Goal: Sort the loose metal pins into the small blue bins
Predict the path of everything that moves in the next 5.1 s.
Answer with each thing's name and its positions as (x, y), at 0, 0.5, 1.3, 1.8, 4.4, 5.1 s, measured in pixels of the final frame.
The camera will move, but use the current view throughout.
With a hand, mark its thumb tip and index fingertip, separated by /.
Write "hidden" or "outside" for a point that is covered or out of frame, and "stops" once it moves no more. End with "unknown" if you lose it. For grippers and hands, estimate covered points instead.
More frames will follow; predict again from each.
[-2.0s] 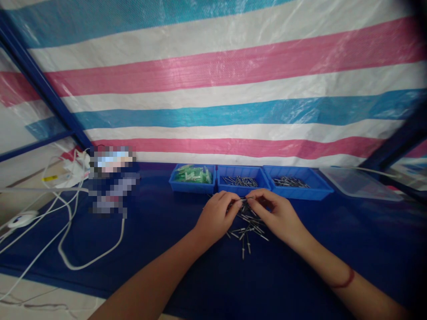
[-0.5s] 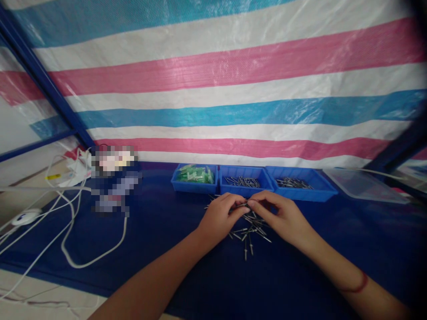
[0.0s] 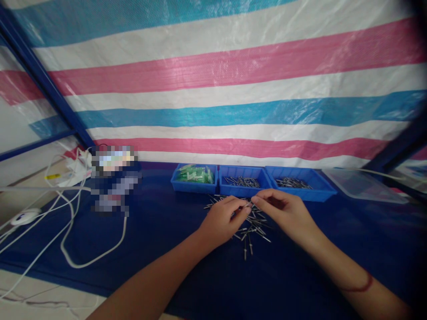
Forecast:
left hand: (250, 209)/(252, 213) (244, 204)/(245, 205) (248, 220)/(248, 220) (244, 218)/(241, 217) (241, 213)/(238, 215) (242, 201)/(240, 199)
right hand: (253, 200)/(254, 203) (253, 203)/(250, 204) (293, 178)/(293, 180) (248, 221)/(248, 223) (272, 188)/(270, 190) (245, 208)/(242, 212)

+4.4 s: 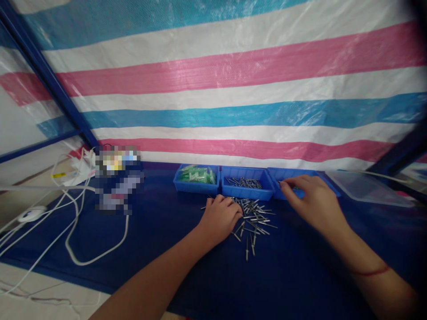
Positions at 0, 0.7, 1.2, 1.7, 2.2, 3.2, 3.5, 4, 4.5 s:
metal pin: hidden (244, 205) (247, 206) (264, 194) (280, 183) hidden hidden hidden hidden
left hand: (243, 214)/(240, 216) (244, 201)/(242, 200) (246, 204)/(248, 203) (247, 211)/(246, 202) (242, 214)/(239, 214) (234, 208)/(240, 205) (236, 209)/(241, 207) (241, 212)/(241, 211) (241, 212)/(240, 214)
right hand: (274, 190)/(273, 191) (247, 208)/(244, 212) (247, 210)/(240, 211) unknown

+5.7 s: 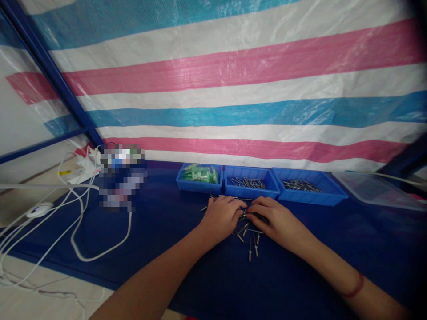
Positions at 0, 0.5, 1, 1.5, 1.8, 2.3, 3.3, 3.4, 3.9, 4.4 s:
pile of metal pins: (248, 225) (248, 225) (248, 225) (261, 216) (258, 219) stops
metal pin: hidden hidden hidden hidden hidden (250, 208) (253, 199) (254, 199) (253, 200) hidden
left hand: (242, 211)/(246, 210) (248, 204)/(248, 201) (246, 200)/(249, 201) (262, 228)/(255, 208) (252, 219)/(252, 214) (249, 208)/(254, 205) (252, 204)/(250, 198) (253, 205)/(250, 198) (251, 203)/(250, 201) (252, 220)/(251, 213)
right hand: (250, 216)/(246, 217) (249, 212)/(245, 213) (251, 205)/(249, 206) (300, 178)/(302, 178) (262, 217)/(258, 210) (253, 216)/(247, 209) (257, 201)/(254, 200) stops

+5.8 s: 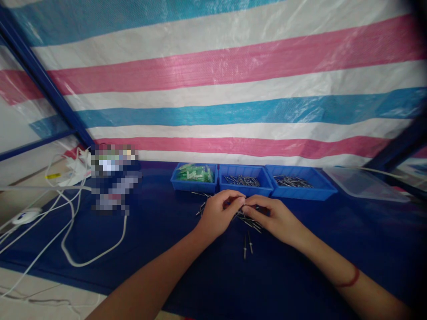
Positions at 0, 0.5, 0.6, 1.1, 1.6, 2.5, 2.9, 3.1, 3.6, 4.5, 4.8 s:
metal pin: (244, 204) (287, 176) hidden hidden hidden hidden hidden hidden hidden hidden hidden
metal pin: hidden hidden hidden hidden (246, 203) (272, 179) hidden hidden hidden hidden hidden
left hand: (242, 201)/(246, 200) (249, 216)/(247, 205) (250, 220)/(246, 206) (244, 213)/(243, 213) (246, 205)/(247, 205) (252, 219)/(247, 203) (246, 218)/(244, 215) (251, 223)/(245, 217) (247, 219)/(243, 217) (239, 214)/(238, 212) (238, 208)/(239, 208)
right hand: (245, 209)/(239, 207) (290, 176)/(288, 178) (300, 175)/(299, 178) (261, 199)/(258, 199) (249, 202)/(247, 204) (279, 182)/(278, 183) (299, 175)/(302, 178) (273, 188)/(271, 189) (248, 222)/(248, 223) (252, 218)/(247, 215) (250, 218)/(245, 217)

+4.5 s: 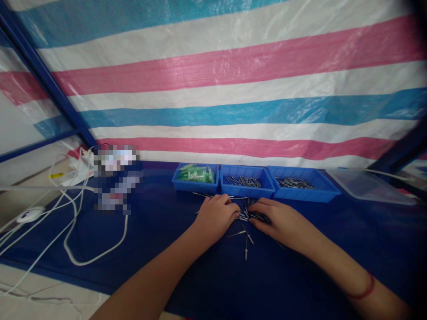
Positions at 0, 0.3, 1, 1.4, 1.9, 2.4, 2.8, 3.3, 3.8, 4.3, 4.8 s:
metal pin: hidden hidden hidden (244, 202) (248, 199) (268, 181) (287, 181) hidden hidden hidden hidden
metal pin: hidden hidden hidden hidden hidden hidden hidden hidden (243, 201) (248, 202) (283, 177)
left hand: (241, 215)/(239, 213) (240, 209)/(241, 209) (240, 208)/(243, 208) (245, 204)/(247, 202) (248, 207)/(248, 202) (257, 220)/(253, 199) (257, 237)/(257, 217) (249, 215)/(248, 212) (245, 204)/(248, 203) (248, 207)/(249, 204) (260, 226)/(256, 206)
right hand: (253, 219)/(249, 216) (252, 219)/(247, 218) (249, 221)/(246, 218) (248, 209)/(243, 211) (252, 200)/(251, 202) (276, 185)/(274, 186) (289, 180)/(290, 183) (251, 215)/(249, 212) (249, 208)/(244, 208) (253, 201)/(251, 204) (289, 180)/(287, 180)

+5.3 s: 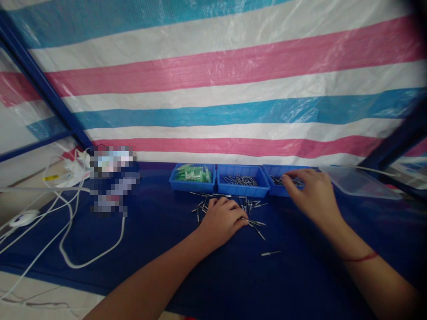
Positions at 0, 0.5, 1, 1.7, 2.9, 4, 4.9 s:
pile of metal pins: (242, 209) (242, 209) (242, 209) (242, 209) (223, 208) (239, 211) (228, 211)
left hand: (250, 222)/(248, 221) (243, 205)/(244, 204) (241, 202)/(243, 201) (242, 203)/(241, 195) (251, 219)/(253, 220) (242, 202)/(242, 202) (214, 229)/(201, 189)
right hand: (284, 178)/(283, 178) (247, 202)/(245, 204) (247, 200)/(247, 199) (255, 193)/(251, 194) (257, 196)/(256, 201) (252, 196)/(248, 197) (251, 222)/(259, 210)

